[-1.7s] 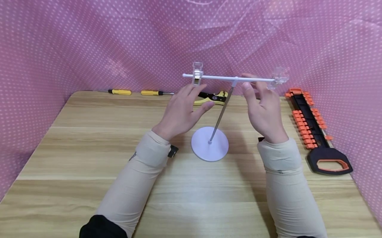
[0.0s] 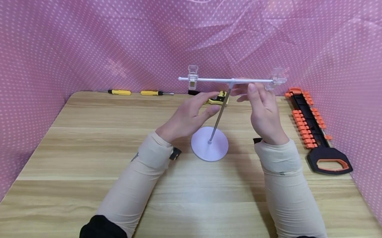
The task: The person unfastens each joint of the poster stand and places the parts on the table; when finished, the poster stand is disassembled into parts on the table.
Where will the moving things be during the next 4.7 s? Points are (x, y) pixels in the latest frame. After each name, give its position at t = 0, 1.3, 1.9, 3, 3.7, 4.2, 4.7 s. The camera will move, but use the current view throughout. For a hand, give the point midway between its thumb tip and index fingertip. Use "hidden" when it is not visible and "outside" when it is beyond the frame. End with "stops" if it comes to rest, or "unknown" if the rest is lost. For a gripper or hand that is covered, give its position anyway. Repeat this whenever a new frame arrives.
white crossbar with two clear clips: (232, 81) (235, 81) (236, 84) (240, 87) stops
left hand: (216, 100) (225, 117) (223, 121) (224, 125) stops
right hand: (239, 84) (233, 87) (227, 91) (223, 94) (226, 97) stops

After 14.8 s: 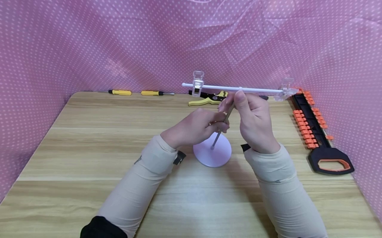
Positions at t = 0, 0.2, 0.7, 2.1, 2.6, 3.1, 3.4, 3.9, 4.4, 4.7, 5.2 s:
white crossbar with two clear clips: (241, 89) (240, 89) (240, 88) (241, 88) (242, 87) (240, 88) (240, 87) (240, 88) (243, 87) (244, 86) (247, 83)
right hand: (228, 101) (228, 100) (227, 98) (228, 98) (229, 98) (228, 98) (229, 98) (229, 99) (229, 97) (231, 95) (232, 89)

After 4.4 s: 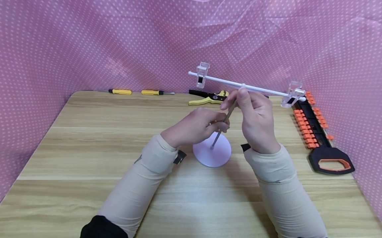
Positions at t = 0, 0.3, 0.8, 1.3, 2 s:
white crossbar with two clear clips: (244, 86) (245, 85) (248, 82) (250, 81) hidden
right hand: (229, 96) (231, 94) (233, 88) (237, 85) unknown

